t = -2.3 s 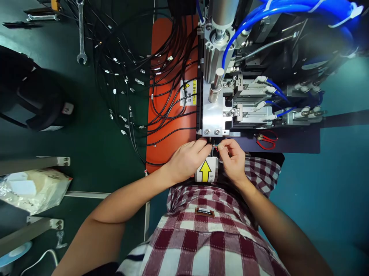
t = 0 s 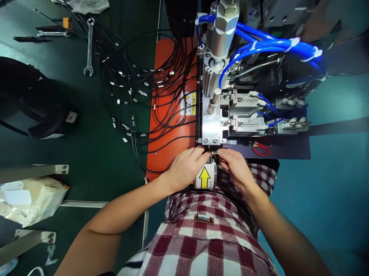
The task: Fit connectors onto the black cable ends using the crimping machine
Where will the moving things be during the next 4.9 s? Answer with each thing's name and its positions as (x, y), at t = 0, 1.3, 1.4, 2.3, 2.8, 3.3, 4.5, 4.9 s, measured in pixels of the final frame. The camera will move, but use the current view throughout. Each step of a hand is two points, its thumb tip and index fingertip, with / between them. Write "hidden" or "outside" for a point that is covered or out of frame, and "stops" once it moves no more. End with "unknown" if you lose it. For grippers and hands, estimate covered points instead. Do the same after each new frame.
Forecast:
black cable: (137, 159) (137, 159) (137, 158) (137, 160) (137, 162) (146, 162) hidden hidden
black cable: hidden hidden hidden hidden hidden (130, 163) (116, 165) (145, 171)
left hand: (204, 159)/(207, 157) (203, 160)/(208, 156) (203, 160)/(209, 156) (204, 163)/(210, 154) (193, 166)/(199, 152) (181, 167)/(187, 152) (175, 225)/(183, 217) (204, 194)/(208, 188)
right hand: (217, 150)/(217, 158) (217, 154)/(218, 158) (217, 154)/(218, 158) (216, 151)/(216, 155) (216, 150)/(216, 156) (221, 149)/(217, 153) (233, 185)/(232, 177) (215, 188)/(214, 186)

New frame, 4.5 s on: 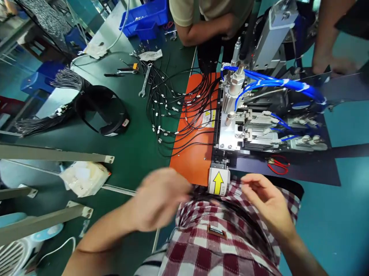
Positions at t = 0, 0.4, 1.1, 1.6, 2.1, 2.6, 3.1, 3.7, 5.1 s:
black cable: (160, 152) (172, 164) (173, 161) (174, 161) (173, 157) stops
left hand: (195, 202)/(200, 202) (217, 191)/(220, 188) (229, 177)/(228, 179) (233, 179)/(225, 178) (228, 173)/(226, 174) (227, 166)/(223, 170) (229, 169)/(228, 169) (229, 170)/(227, 170) (229, 171)/(225, 173)
right hand: (244, 188)/(243, 182) (227, 188)/(227, 187) (241, 174)/(239, 175) (231, 181)/(230, 182) (227, 177)/(229, 181) (223, 175)/(224, 177) (232, 171)/(232, 174) (229, 171)/(229, 175) (228, 174)/(228, 176)

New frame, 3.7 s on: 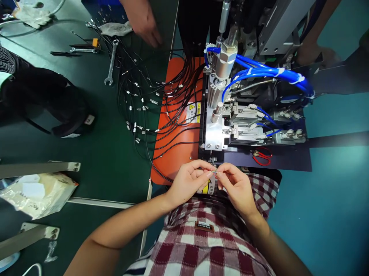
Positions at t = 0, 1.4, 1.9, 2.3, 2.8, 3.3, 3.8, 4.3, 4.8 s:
left hand: (216, 172)/(214, 171) (217, 173)/(213, 174) (218, 174)/(212, 174) (216, 173)/(211, 173) (215, 174)/(211, 174) (214, 173)/(210, 175) (216, 175)/(212, 176) (217, 182)/(213, 184) (218, 191)/(215, 189)
right hand: (217, 172)/(217, 175) (216, 175)/(216, 176) (215, 175)/(217, 177) (215, 174)/(216, 177) (214, 174)/(215, 176) (214, 176)/(215, 180) (218, 176)/(218, 178) (218, 178)/(220, 185) (220, 183)/(223, 189)

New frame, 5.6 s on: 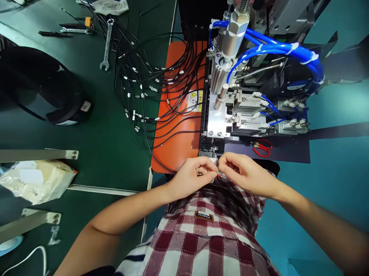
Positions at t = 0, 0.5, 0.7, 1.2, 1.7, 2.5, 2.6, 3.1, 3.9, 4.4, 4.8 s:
black cable: (152, 154) (152, 152) (152, 151) (156, 148) (149, 150) (145, 144) stops
left hand: (218, 175)/(216, 175) (220, 163)/(213, 165) (219, 160)/(212, 162) (219, 166)/(215, 164) (217, 165)/(212, 165) (208, 152)/(213, 150) stops
right hand: (220, 166)/(223, 173) (221, 159)/(220, 162) (218, 162)/(218, 163) (217, 163)/(218, 170) (219, 163)/(220, 169) (219, 146)/(220, 151) (218, 146)/(219, 152) (219, 147)/(219, 151) (220, 148)/(220, 152) stops

